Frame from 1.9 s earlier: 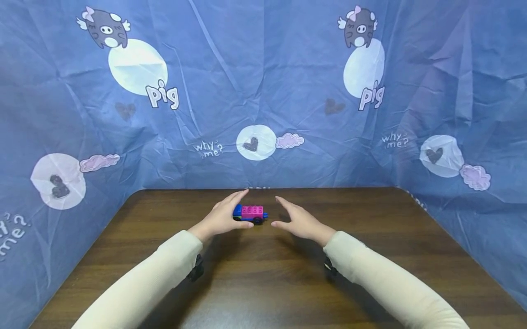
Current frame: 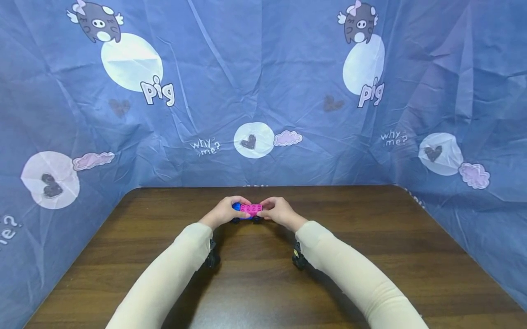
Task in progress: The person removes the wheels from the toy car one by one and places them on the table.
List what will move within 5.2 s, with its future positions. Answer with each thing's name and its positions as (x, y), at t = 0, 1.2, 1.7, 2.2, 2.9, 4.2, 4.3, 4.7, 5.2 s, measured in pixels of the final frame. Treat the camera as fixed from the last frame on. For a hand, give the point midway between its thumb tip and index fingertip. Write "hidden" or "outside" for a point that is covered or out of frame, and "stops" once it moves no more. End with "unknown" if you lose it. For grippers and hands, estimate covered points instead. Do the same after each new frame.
pink and blue toy car: (249, 211) (256, 215) (257, 217) (256, 218) (257, 222) (257, 220) stops
black toy wheel: (258, 218) (268, 211) (270, 208) (268, 209) (270, 210) (270, 210) (269, 209) stops
black toy wheel: (236, 219) (251, 230) (254, 232) (256, 235) (259, 240) (258, 236) stops
left hand: (249, 207) (257, 210) (258, 210) (257, 210) (260, 210) (259, 211) (259, 209) stops
right hand: (257, 208) (261, 199) (263, 195) (267, 208) (265, 216) (264, 215) (265, 213) (267, 207) (269, 203)

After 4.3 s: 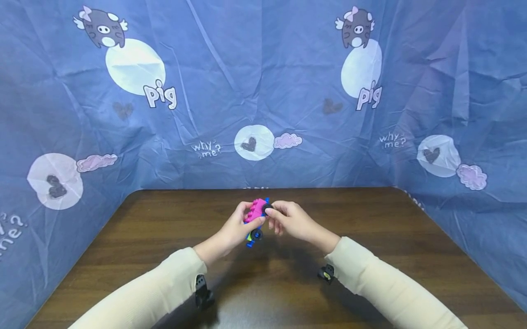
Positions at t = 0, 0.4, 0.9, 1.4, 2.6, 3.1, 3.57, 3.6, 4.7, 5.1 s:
black toy wheel: (268, 209) (268, 209) (270, 206) (278, 197) (300, 198) (305, 206) (306, 212) stops
right hand: (265, 214) (267, 208) (269, 203) (280, 193) (299, 194) (305, 202) (307, 206) (307, 206) (307, 202) (302, 199)

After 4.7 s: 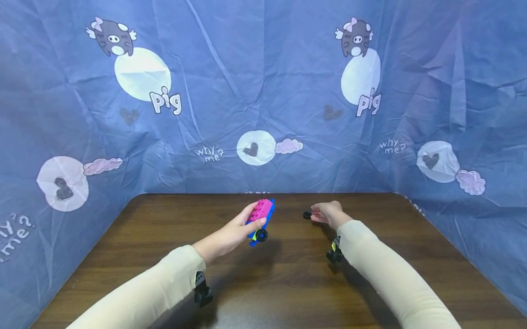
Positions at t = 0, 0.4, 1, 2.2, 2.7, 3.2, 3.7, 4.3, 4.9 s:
black toy wheel: (262, 235) (261, 234) (262, 226) stops
right hand: (308, 206) (303, 203) (299, 202) (276, 211) (268, 218) (262, 226) (259, 232) stops

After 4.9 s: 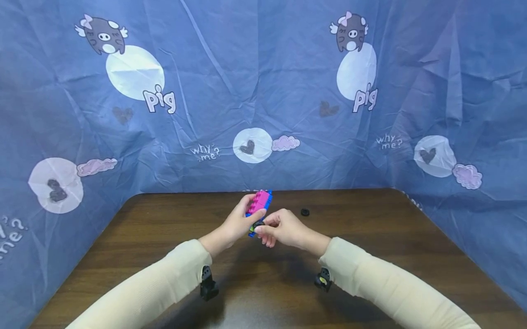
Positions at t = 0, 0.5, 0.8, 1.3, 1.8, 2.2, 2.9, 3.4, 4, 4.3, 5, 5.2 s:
black toy wheel: (259, 225) (259, 224) (261, 223) (265, 217) (272, 209) (275, 205) (289, 200) (298, 197) (311, 202) (316, 207) (317, 213) (317, 212)
right hand: (255, 231) (257, 225) (260, 220) (266, 213) (272, 205) (277, 201) (289, 197) (299, 196) (311, 199) (315, 204) (320, 209) (321, 209)

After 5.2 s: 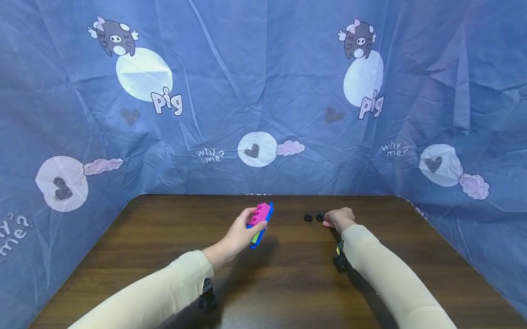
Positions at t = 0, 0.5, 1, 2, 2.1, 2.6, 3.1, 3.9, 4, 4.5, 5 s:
pink and blue toy car: (259, 222) (261, 224) (262, 224) (266, 226) (267, 227) (268, 232) (267, 234) (269, 226) stops
left hand: (261, 214) (263, 215) (264, 215) (268, 217) (270, 218) (273, 223) (271, 230) (268, 221) (267, 221) (264, 218) (264, 217)
right hand: (325, 215) (321, 208) (313, 205) (297, 202) (294, 203) (277, 215) (275, 220) (279, 216) stops

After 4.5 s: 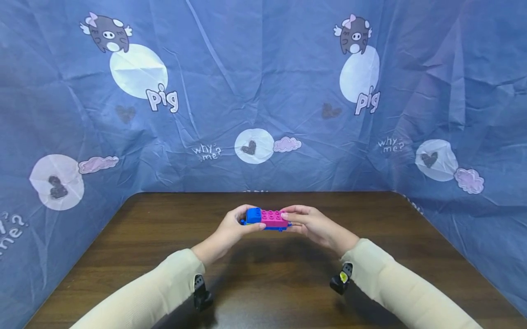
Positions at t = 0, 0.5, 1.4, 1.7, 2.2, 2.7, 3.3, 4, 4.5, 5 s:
pink and blue toy car: (266, 219) (267, 219) (269, 210) (267, 207) (265, 208) (262, 211) (256, 219) (252, 226) stops
left hand: (261, 215) (261, 214) (253, 204) (254, 203) (255, 201) (259, 203) (254, 208) (253, 217) (253, 220) (258, 221)
right hand: (279, 212) (275, 213) (272, 207) (270, 204) (266, 204) (264, 207) (262, 213) (260, 216) (261, 221) (264, 225)

